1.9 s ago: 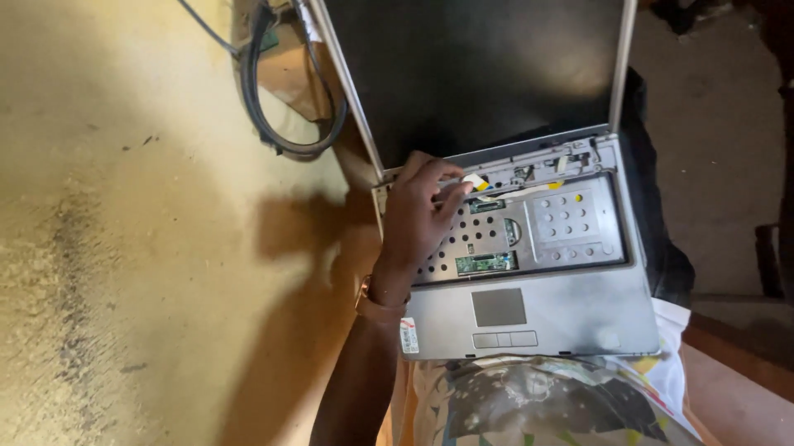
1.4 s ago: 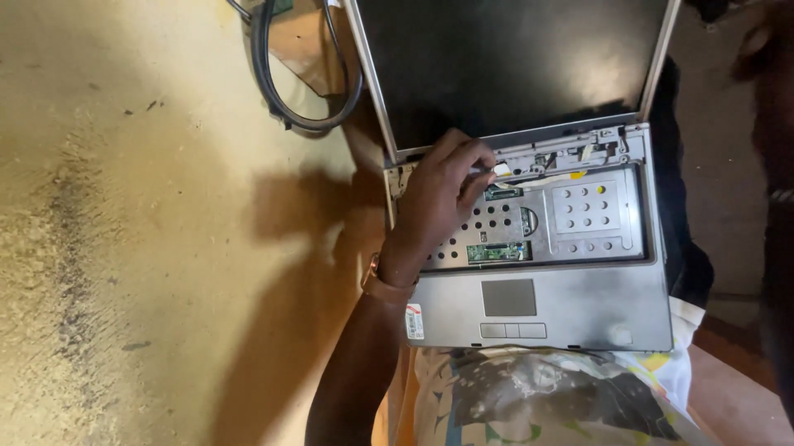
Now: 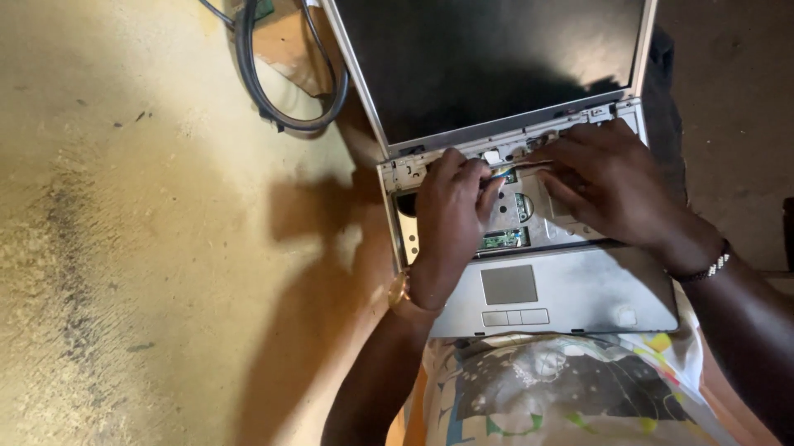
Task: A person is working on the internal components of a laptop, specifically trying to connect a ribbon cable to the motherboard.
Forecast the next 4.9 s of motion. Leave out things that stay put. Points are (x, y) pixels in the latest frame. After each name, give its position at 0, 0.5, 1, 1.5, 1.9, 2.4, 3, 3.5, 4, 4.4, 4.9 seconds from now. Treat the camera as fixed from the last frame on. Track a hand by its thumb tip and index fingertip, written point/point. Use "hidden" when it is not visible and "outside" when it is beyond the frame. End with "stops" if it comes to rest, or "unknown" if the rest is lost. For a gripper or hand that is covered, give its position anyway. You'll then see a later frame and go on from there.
left hand: (501, 180)/(486, 178) (474, 178)/(491, 172) (505, 180)/(491, 166) (478, 180)/(489, 174) (485, 173)/(481, 174) (486, 174)/(482, 176) (486, 178)/(489, 182) (485, 182)/(484, 184) (480, 180)/(478, 178) (472, 190)/(478, 195) (485, 184)/(477, 187)
right hand: (544, 178)/(529, 158) (542, 181)/(529, 167) (541, 183)/(527, 166) (540, 184)/(523, 168) (537, 185)/(522, 165) (534, 187)/(522, 171) (532, 191)/(521, 172) (531, 190)/(504, 174) (505, 176)/(501, 167) (504, 173)/(501, 168) (509, 181)/(511, 168)

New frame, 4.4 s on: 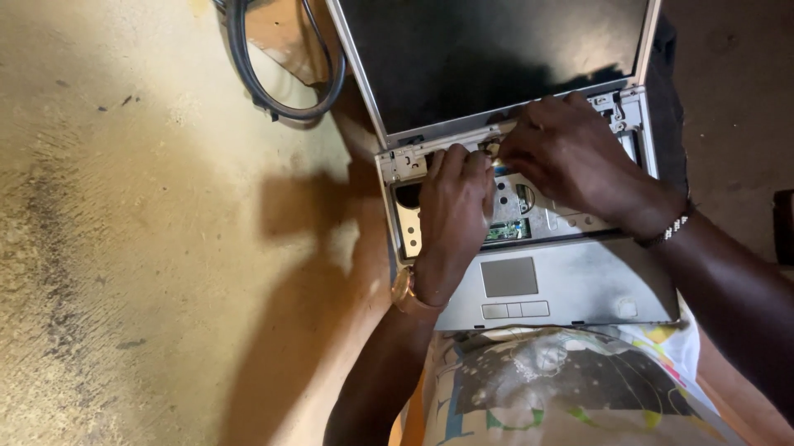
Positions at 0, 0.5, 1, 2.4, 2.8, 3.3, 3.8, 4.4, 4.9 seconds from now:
left hand: (475, 180)/(481, 185) (489, 173)/(480, 177) (493, 169)/(488, 165) (488, 165)/(485, 166) (491, 168)/(483, 173) (492, 167)/(479, 179) (489, 166)/(477, 181) (468, 180)/(479, 186) (484, 170)/(485, 174)
right hand: (508, 162)/(505, 157) (513, 170)/(515, 157) (517, 160)/(513, 152) (625, 144)/(635, 108) (624, 153)/(629, 117) (539, 164)/(520, 136) (507, 157)/(510, 155) stops

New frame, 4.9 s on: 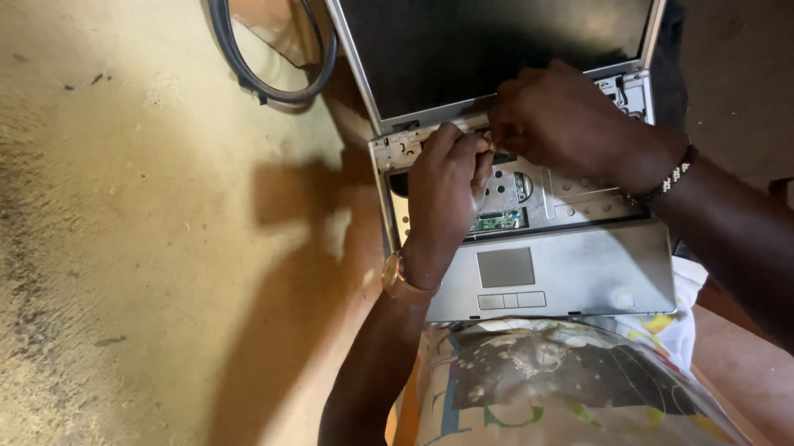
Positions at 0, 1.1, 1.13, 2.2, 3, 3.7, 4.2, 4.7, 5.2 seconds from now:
white ribbon cable with yellow and blue tip: (491, 145) (495, 149) (494, 149) (494, 148) (494, 144) (489, 148) (478, 150) stops
left hand: (480, 158)/(481, 162) (476, 155)/(480, 157) (475, 155)/(479, 157) (481, 160)/(481, 145) (482, 162)/(485, 150) (476, 162)/(479, 150) (469, 160)/(466, 150) stops
right hand: (502, 142)/(506, 143) (532, 181)/(499, 156) (533, 180)/(498, 154) (533, 172)/(502, 146) (533, 176)/(495, 151) (529, 179)/(497, 150) (496, 150)/(491, 144) (504, 153)/(485, 152) (502, 146)/(489, 146)

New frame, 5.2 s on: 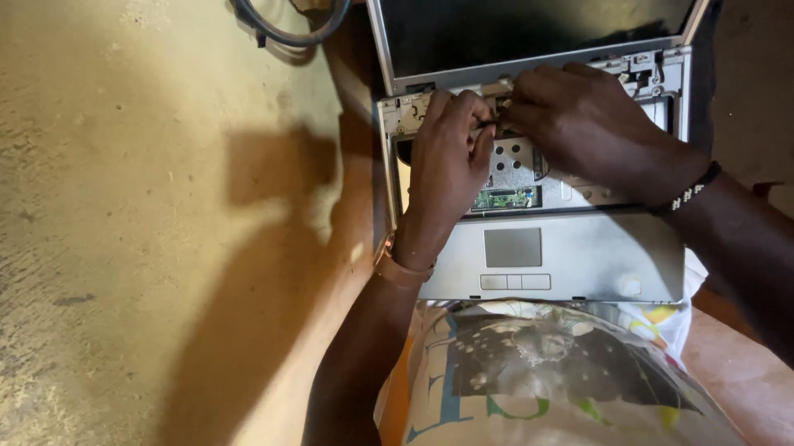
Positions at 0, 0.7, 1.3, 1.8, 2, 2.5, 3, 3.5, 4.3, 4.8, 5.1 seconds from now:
white ribbon cable with yellow and blue tip: (499, 124) (496, 124) (501, 127) (520, 122) (525, 119) (540, 114) (541, 116) (536, 115) (527, 117) stops
left hand: (489, 128)/(484, 120) (486, 132)/(483, 122) (489, 129)/(484, 121) (500, 134)/(507, 114) (499, 132)/(518, 109) (527, 146)/(532, 122) (517, 130)/(534, 120) (510, 109)/(520, 105) (515, 120)/(515, 119) (505, 129)/(505, 117) (495, 118)/(523, 101)
right hand: (526, 119)/(512, 117) (517, 126)/(507, 120) (519, 125)/(503, 110) (676, 96)/(631, 73) (645, 105)/(617, 90) (645, 106)/(623, 84) (641, 111)/(621, 90) (641, 112)/(622, 87) (591, 123)/(580, 92) (550, 112)/(559, 102) (546, 111)/(560, 106)

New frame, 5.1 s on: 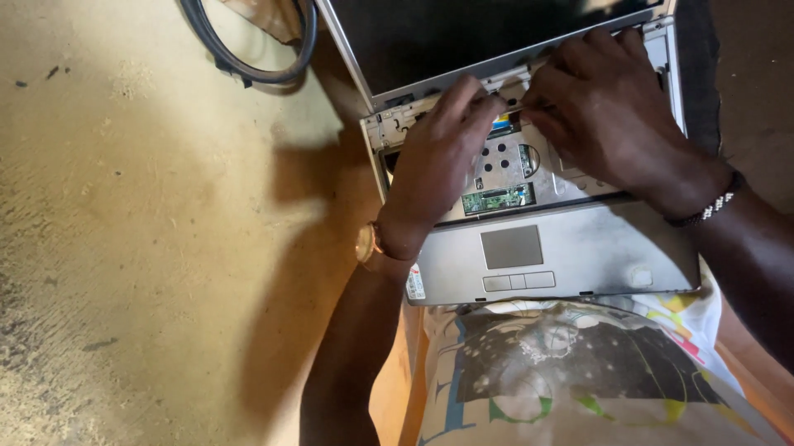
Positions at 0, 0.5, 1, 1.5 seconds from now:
left hand: (471, 124)/(496, 104) (491, 122)/(492, 111) (508, 118)/(502, 109) (490, 125)/(497, 113)
right hand: (526, 108)/(538, 101) (531, 110)/(534, 101) (558, 129)/(548, 97) (602, 119)/(601, 100)

